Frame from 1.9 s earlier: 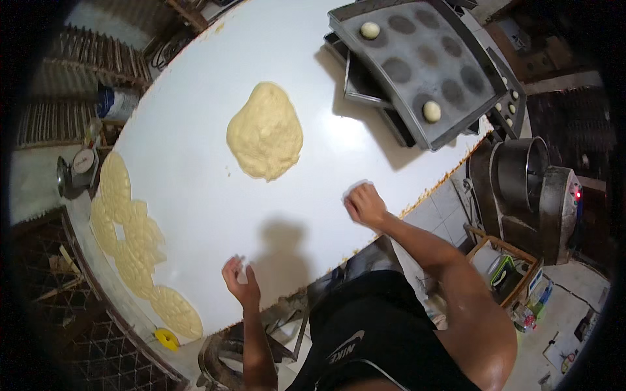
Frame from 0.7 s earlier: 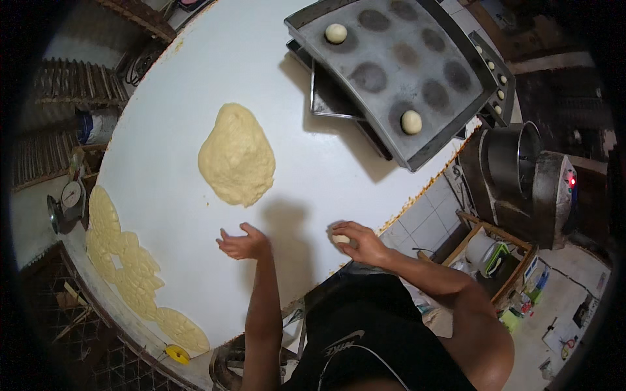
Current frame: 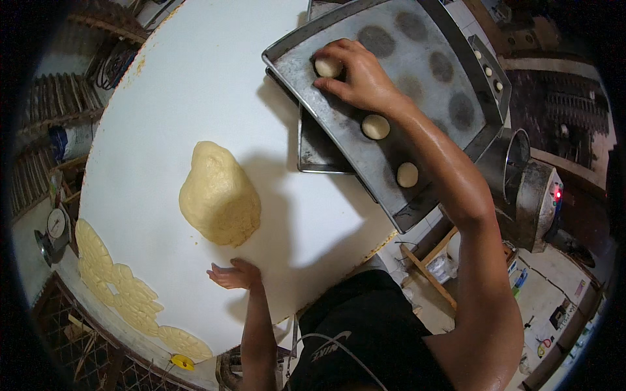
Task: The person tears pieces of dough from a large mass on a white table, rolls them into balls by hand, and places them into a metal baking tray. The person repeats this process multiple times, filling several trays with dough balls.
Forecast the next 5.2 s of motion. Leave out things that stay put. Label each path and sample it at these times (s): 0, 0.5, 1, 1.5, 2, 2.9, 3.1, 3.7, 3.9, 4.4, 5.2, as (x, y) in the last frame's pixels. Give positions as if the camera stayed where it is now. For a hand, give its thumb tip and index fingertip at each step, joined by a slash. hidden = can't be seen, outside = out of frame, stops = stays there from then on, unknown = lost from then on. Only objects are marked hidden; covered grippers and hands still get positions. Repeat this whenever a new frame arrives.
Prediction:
small dough ball: (328, 65) (336, 192) (339, 254) (353, 258) (334, 71) stops
small dough ball: hidden hidden hidden hidden hidden hidden hidden (161, 282) (147, 279) (232, 305) (266, 287)
small dough ball: hidden hidden hidden hidden hidden hidden hidden (150, 272) (132, 275) (215, 285) (317, 258)
left hand: (229, 258)/(211, 264) (227, 255)/(207, 262) (225, 246)/(204, 253) (222, 255)/(203, 260) (224, 263)/(202, 268) (241, 251)/(212, 254) (249, 243)/(218, 236) (155, 283)/(160, 273) (139, 282)/(144, 273) (234, 307)/(227, 306) (274, 286)/(266, 288)
right hand: (320, 79)/(318, 54) (313, 237)/(317, 230) (329, 251)/(333, 248) (352, 268)/(351, 253) (416, 57)/(412, 41) (321, 244)/(318, 240) (296, 253)/(296, 248) (146, 268)/(144, 250) (135, 277)/(132, 262) (221, 284)/(217, 274) (313, 268)/(312, 266)

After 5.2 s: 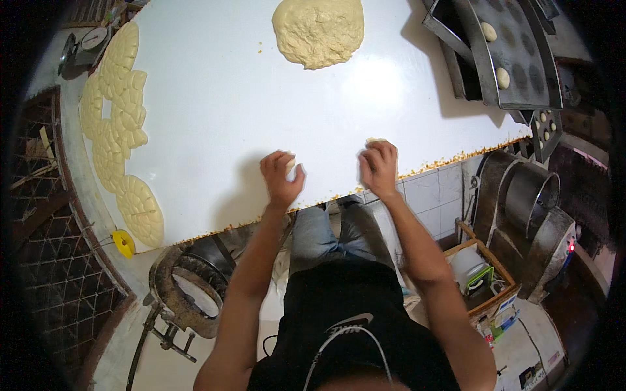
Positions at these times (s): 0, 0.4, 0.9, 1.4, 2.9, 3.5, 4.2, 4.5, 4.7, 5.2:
small dough ball: (290, 162) (252, 143) (273, 136) (266, 116) (265, 171) (267, 168) (255, 160) (251, 159) (275, 163) (257, 141)
small dough ball: (374, 144) (391, 144) (374, 129) (388, 103) (404, 148) (363, 106) (407, 135) (410, 137) (393, 150) (398, 126)
left hand: (299, 166)/(291, 159) (261, 137)/(254, 132) (280, 126)/(276, 121) (272, 108)/(263, 99) (266, 156)/(258, 151) (272, 154)/(264, 151) (267, 154)/(261, 149) (264, 151)/(255, 148) (275, 149)/(269, 146) (255, 135)/(250, 132)
right hand: (361, 157)/(363, 152) (377, 139)/(381, 136) (364, 119)/(370, 116) (378, 99)/(381, 95) (386, 144)/(393, 140) (353, 103)/(354, 98) (391, 130)/(395, 128) (392, 128)/(396, 126) (384, 140)/(388, 137) (389, 126)/(396, 119)

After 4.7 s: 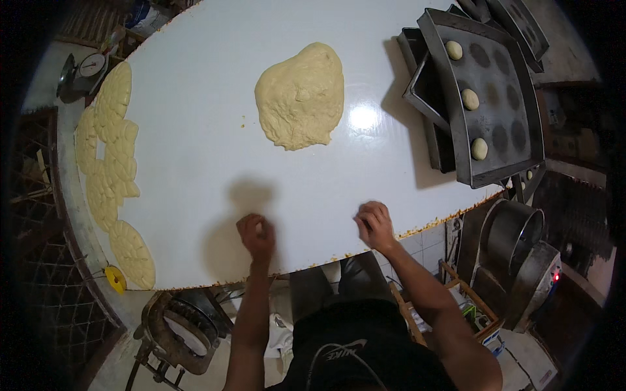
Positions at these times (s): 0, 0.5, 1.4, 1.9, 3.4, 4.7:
small dough ball: (259, 229) (242, 207) (254, 202) (246, 212) (482, 49) (482, 49)
small dough ball: (369, 221) (375, 198) (366, 194) (372, 194) (480, 144) (353, 226)
left hand: (259, 215)/(253, 214) (241, 201)/(236, 199) (255, 200)/(249, 198) (259, 207)/(249, 198) (510, 233)/(503, 193) outside
right hand: (361, 210)/(365, 209) (366, 197)/(373, 192) (358, 187)/(366, 190) (355, 197)/(362, 198) (466, 149)/(479, 132) (347, 211)/(352, 210)

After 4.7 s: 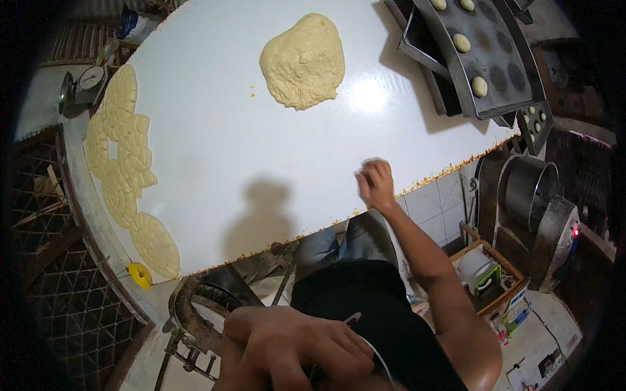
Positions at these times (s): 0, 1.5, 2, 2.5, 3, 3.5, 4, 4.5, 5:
small dough ball: (371, 179) (455, 110) (487, 38) stops
small dough ball: hidden hidden hidden hidden (160, 171) (222, 194) (268, 183) (271, 169) (258, 170)
small dough ball: hidden hidden hidden hidden (165, 156) (236, 185) (379, 156) (372, 145) (381, 175)
left hand: outside (313, 252)/(315, 252) (331, 259)/(331, 258) (239, 213)/(237, 211) (151, 160)/(163, 166) (227, 200)/(224, 199) (269, 180)/(251, 174) (282, 164)/(272, 162) (272, 165)/(266, 159)
right hand: (363, 166)/(368, 164) (449, 120)/(455, 98) (491, 56)/(502, 45) (332, 171)/(334, 170) (157, 166)/(170, 151) (234, 184)/(235, 174) (382, 155)/(389, 145) (360, 150)/(369, 143) (368, 162)/(374, 159)

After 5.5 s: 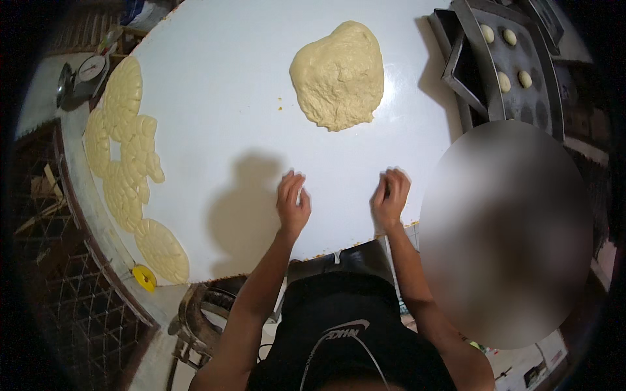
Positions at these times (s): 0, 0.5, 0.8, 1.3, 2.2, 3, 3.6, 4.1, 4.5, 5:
small dough ball: (297, 196) (307, 192) (309, 212) (302, 182) (285, 199) (303, 211) (308, 214) (302, 194) (301, 211) (319, 203)
small dough ball: (387, 190) (392, 191) (406, 204) (402, 175) (410, 179) (396, 210) (399, 202) (401, 173) (414, 196) (394, 190)
left hand: (301, 183)/(298, 173) (314, 179)/(305, 174) (314, 200)/(308, 196) (305, 177)/(299, 170) (299, 192)/(293, 188) (307, 197)/(300, 193) (312, 201)/(306, 196) (300, 187)/(292, 185) (303, 198)/(295, 195) (318, 193)/(312, 191)
right hand: (385, 175)/(389, 171) (379, 180)/(381, 179) (393, 196)/(397, 194) (400, 168)/(405, 168) (391, 185)/(393, 179) (386, 195)/(391, 194) (391, 187)/(396, 187) (397, 167)/(400, 167) (394, 190)/(400, 189) (382, 181)/(388, 181)

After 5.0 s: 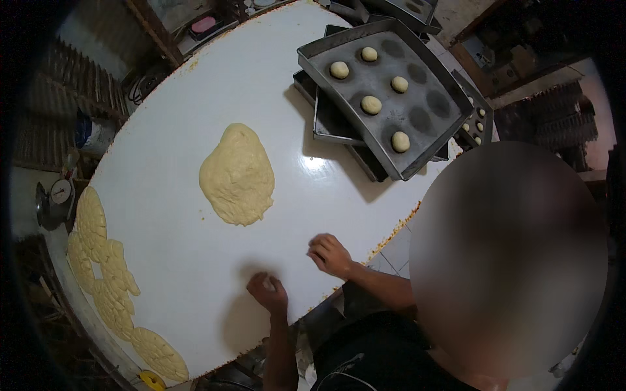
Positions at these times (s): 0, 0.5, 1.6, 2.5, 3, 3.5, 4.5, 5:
small dough ball: (268, 284) (282, 296) hidden hidden hidden (392, 45) stops
small dough ball: (322, 251) (342, 259) hidden hidden hidden (417, 72) stops
small dough piece: hidden hidden hidden (145, 271) (237, 293) (257, 271) (259, 270) (236, 275)
small dough piece: hidden hidden hidden (132, 261) (237, 258) (341, 233) (331, 238) (355, 236)
left hand: (265, 276)/(259, 276) (287, 292)/(275, 285) (247, 229)/(228, 218) (131, 265)/(139, 265) (243, 300)/(226, 294) (261, 268)/(241, 263) (255, 259)/(250, 256) (242, 265)/(236, 264)
right hand: (312, 247)/(316, 245) (342, 266)/(331, 254) (343, 243)/(336, 223) (122, 266)/(128, 257) (238, 264)/(233, 247) (348, 233)/(354, 219) (326, 232)/(330, 229) (344, 237)/(345, 234)

